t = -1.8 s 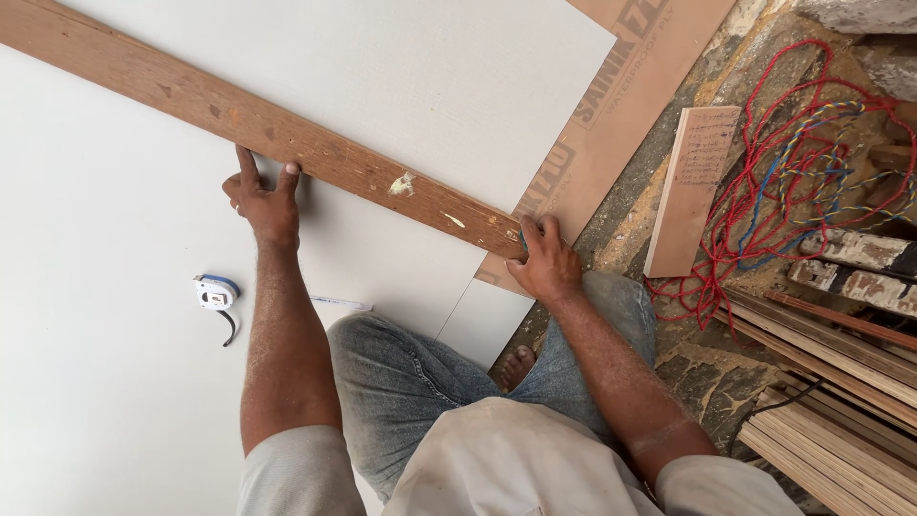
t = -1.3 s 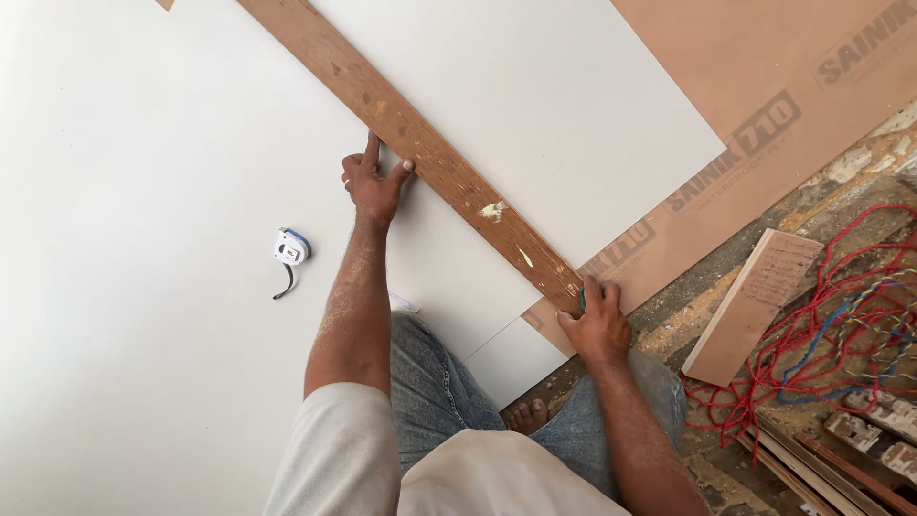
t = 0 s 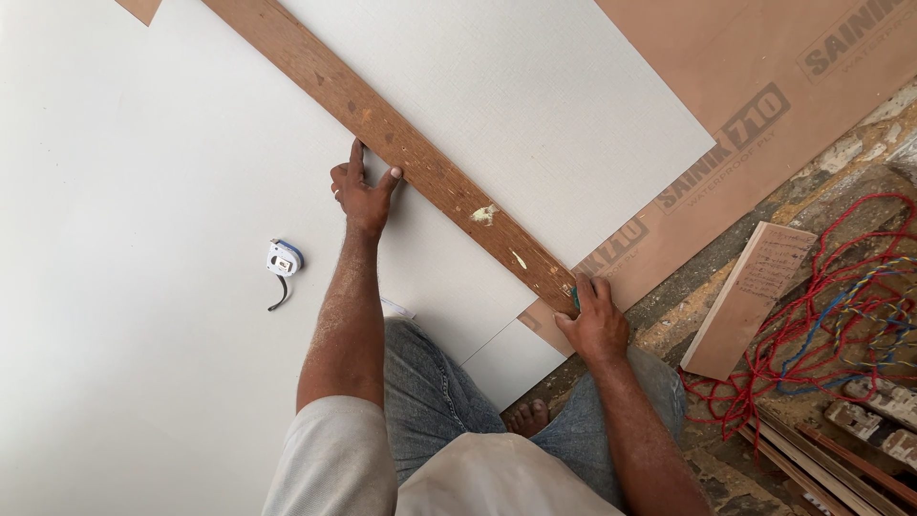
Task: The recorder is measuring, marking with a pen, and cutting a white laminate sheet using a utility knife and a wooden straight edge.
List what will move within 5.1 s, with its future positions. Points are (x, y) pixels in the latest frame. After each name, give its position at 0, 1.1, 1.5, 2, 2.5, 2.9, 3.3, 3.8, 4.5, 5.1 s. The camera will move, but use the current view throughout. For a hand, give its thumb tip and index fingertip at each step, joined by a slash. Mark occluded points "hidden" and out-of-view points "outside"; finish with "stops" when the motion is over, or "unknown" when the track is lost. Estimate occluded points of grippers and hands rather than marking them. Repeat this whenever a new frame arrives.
wooden straight edge plank: (375, 122) (388, 129) (384, 124) (376, 90) (330, 37) (321, 22) (321, 22) (321, 23) (344, 12) (373, 75)
green utility knife: (575, 300) (580, 293) (603, 284) (575, 148) outside outside outside outside (452, 86) (435, 72)
left hand: (401, 166)/(359, 141) (406, 162)/(360, 136) (403, 159)/(355, 133) (404, 114)/(314, 35) (417, 98)/(326, 33) (419, 99)/(338, 37) (420, 100)/(339, 39) (420, 101)/(339, 39) (411, 65)/outside (540, 212)/(464, 143)
right hand: (556, 319)/(581, 275) (563, 317)/(589, 273) (581, 286)/(603, 277) (603, 150)/(611, 145) outside outside outside outside (472, 100)/(441, 64) (451, 87)/(430, 51)

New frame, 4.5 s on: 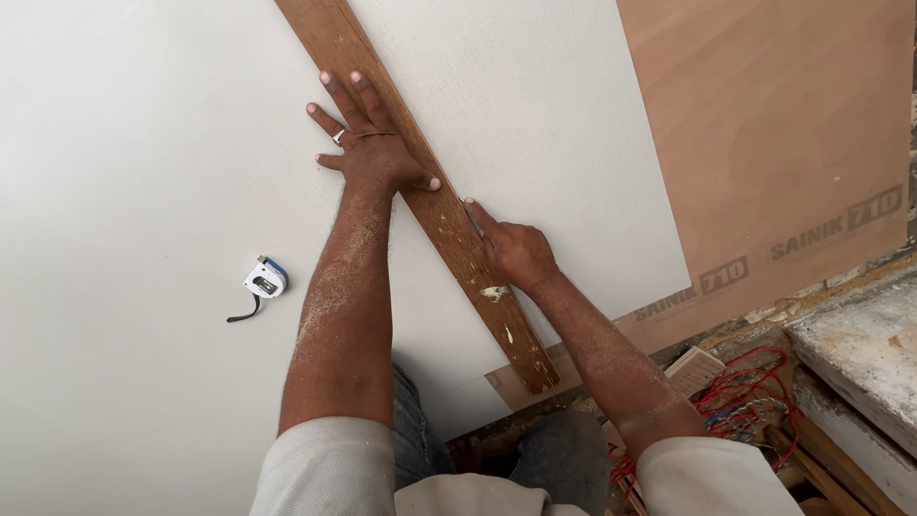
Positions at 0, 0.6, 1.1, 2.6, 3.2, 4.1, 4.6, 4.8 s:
wooden straight edge plank: (394, 122) (411, 189) (444, 236) (440, 238) (438, 246) (446, 248) (524, 257) (562, 255)
green utility knife: (473, 218) (464, 208) (478, 240) (699, 289) (668, 456) (535, 371) (620, 371) (672, 406)
small white laminate piece: (537, 136) (537, 136) (537, 136) (534, 151) (534, 257) (740, 435) stops
left hand: (442, 189)/(357, 82) (511, 341)/(464, 259) (514, 344)/(470, 257) (514, 348)/(464, 263) (513, 346)/(468, 260) (521, 333)/(475, 245) (453, 348)/(405, 268) (454, 345)/(407, 264)
right hand: (486, 234)/(470, 198) (473, 226)/(466, 190) (484, 260)/(481, 224) (678, 294)/(706, 291) (649, 451)/(659, 444) (513, 390)/(554, 358) (598, 382)/(639, 365) (639, 408)/(690, 391)

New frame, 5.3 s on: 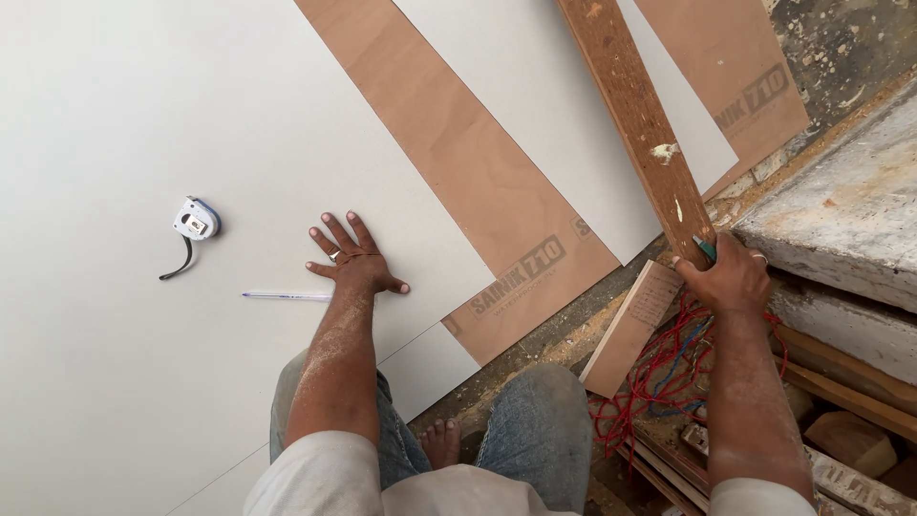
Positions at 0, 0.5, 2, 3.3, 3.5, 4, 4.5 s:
wooden straight edge plank: (630, 100) (641, 181) stops
green utility knife: (706, 249) (512, 308) (644, 273) (425, 317) (318, 376) stops
white and blue tape measure: (196, 219) (196, 219) (196, 219) (290, 384) (321, 403) (379, 424) (336, 410)
clear blue ballpoint pen: (287, 295) (287, 295) (287, 295) (287, 295) (390, 224) (403, 370) (686, 307)
large white laminate sheet: (150, 236) (172, 336) (249, 311) (261, 364) stops
left hand: (412, 286)/(349, 216) (391, 293)/(358, 208) (382, 376)/(356, 333) (303, 348)/(304, 344) (346, 385)/(341, 373) (414, 420)/(381, 346) (349, 354)/(346, 350)
right hand: (677, 262)/(716, 248) (516, 285)/(524, 265) (650, 222)/(668, 213) (441, 306)/(457, 273) (430, 229)/(429, 196) (405, 374)/(406, 354) (634, 278)/(652, 259)

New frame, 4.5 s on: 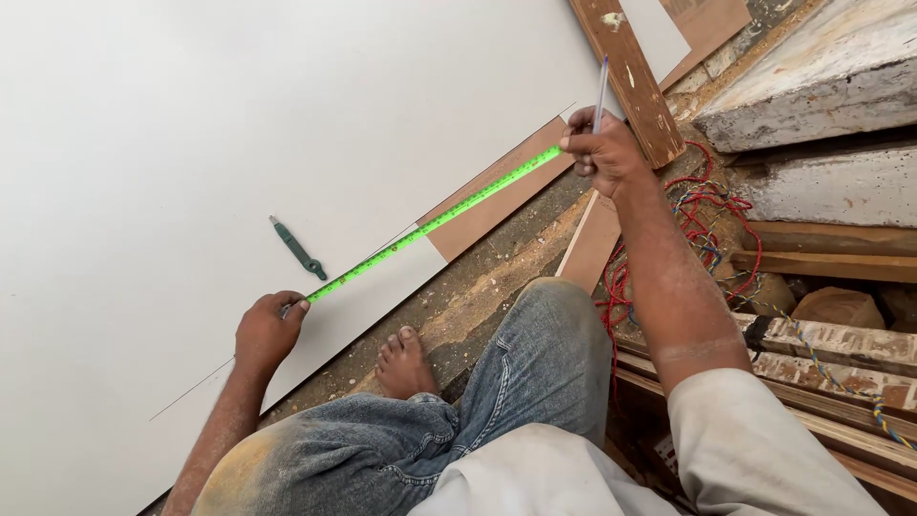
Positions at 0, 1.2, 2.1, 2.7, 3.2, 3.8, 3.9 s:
white and blue tape measure: (288, 310) (327, 281) (326, 290) (325, 290) (325, 289) (283, 229) (259, 214)
clear blue ballpoint pen: (599, 97) (498, 210) (470, 183) (471, 181) (478, 180) (417, 186) (395, 159)
left hand: (305, 304)/(302, 304) (346, 272)/(333, 274) (334, 279)/(331, 282) (333, 281)/(331, 282) (333, 280)/(330, 280) (292, 223)/(291, 228) (268, 206)/(269, 209)
right hand: (563, 143)/(574, 123) (471, 210)/(467, 200) (445, 198)/(441, 193) (447, 196)/(442, 192) (457, 197)/(450, 196) (395, 186)/(391, 167) (379, 162)/(373, 126)

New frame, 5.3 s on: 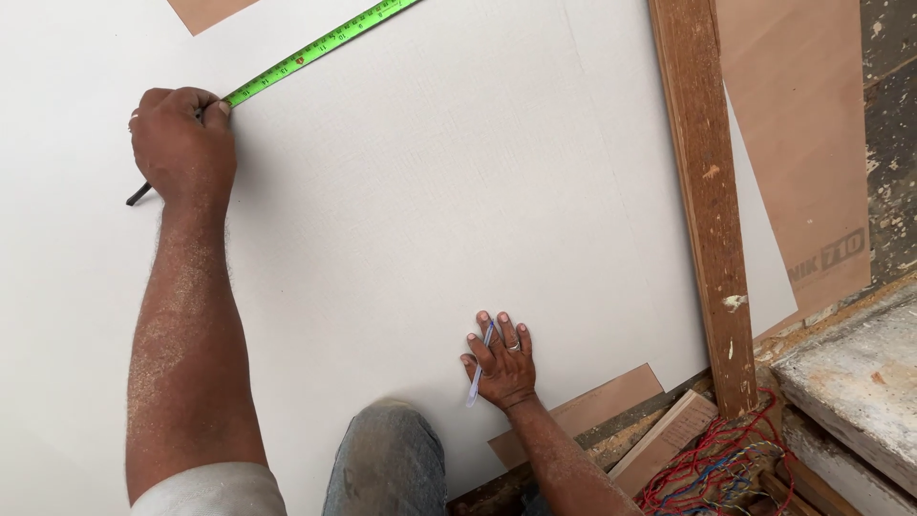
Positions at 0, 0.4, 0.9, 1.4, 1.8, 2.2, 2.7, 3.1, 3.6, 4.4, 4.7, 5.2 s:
wooden straight edge plank: (708, 172) (708, 172) (708, 172) (708, 172) (708, 172) (708, 172) (708, 172) (708, 172) (708, 172) (524, 136) (408, 65) (424, 146)
white and blue tape measure: (198, 118) (161, 122) (87, 136) (47, 134) (56, 131) (49, 129) (41, 156) (196, 348) (187, 451) stops
clear blue ballpoint pen: (481, 360) (476, 361) (329, 90) (275, 70) (279, 67) (280, 83) (359, 339) (409, 390) (309, 386) stops
left hand: (219, 111)/(215, 114) (195, 115)/(190, 107) (208, 131)/(200, 122) (204, 128)/(191, 119) (207, 129)/(195, 119) (207, 123)/(194, 113) (191, 110)/(181, 97) (236, 296)/(215, 290) (444, 279)/(356, 213) (440, 269)/(371, 184) (372, 240)/(351, 202) (380, 324)/(339, 255)
right hand: (465, 355)/(472, 336) (473, 361)/(477, 343) (376, 82)/(368, 59) (325, 75)/(317, 70) (327, 75)/(323, 71) (338, 80)/(330, 70) (396, 318)/(389, 299) (424, 335)/(402, 319) (596, 294)/(598, 279) (563, 408)/(608, 384) (512, 410)/(552, 383) (517, 402)/(561, 370)

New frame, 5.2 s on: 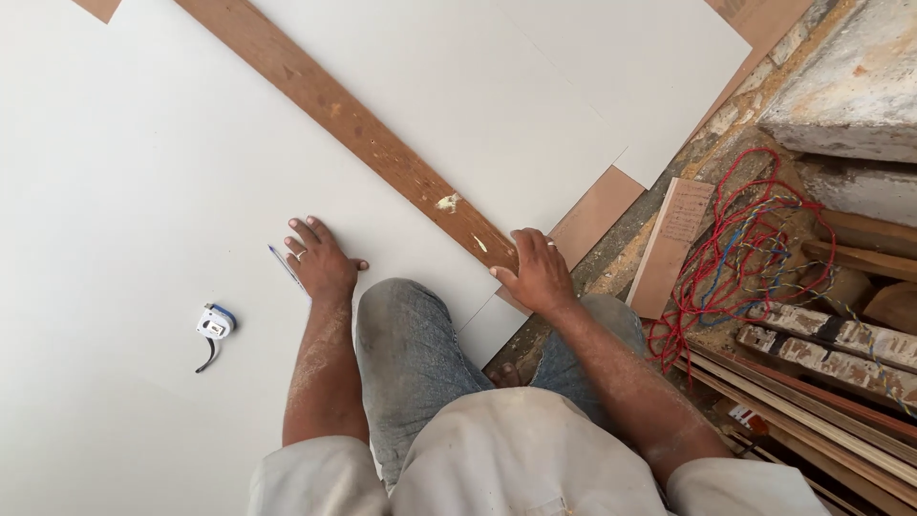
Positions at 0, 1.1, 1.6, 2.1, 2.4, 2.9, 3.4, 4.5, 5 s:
wooden straight edge plank: (337, 112) (413, 173) (379, 131) (353, 116) (356, 123) (359, 125) (378, 147) (385, 150) (391, 157)
green utility knife: hidden (439, 320) (503, 253) (493, 252) (498, 259) (496, 259) (497, 257) (493, 251) (493, 249)
left hand: (367, 265)/(308, 219) (440, 315)/(431, 319) (431, 233)/(408, 227) (402, 194)/(368, 177) (395, 194)/(357, 171) (394, 192)/(359, 166) stops
right hand: (493, 274)/(518, 230) (465, 355)/(465, 318) (493, 289)/(522, 234) (492, 288)/(510, 238) (495, 294)/(512, 241) (492, 291)/(508, 240) (488, 293)/(509, 242) (490, 284)/(505, 239) (488, 283)/(505, 237)

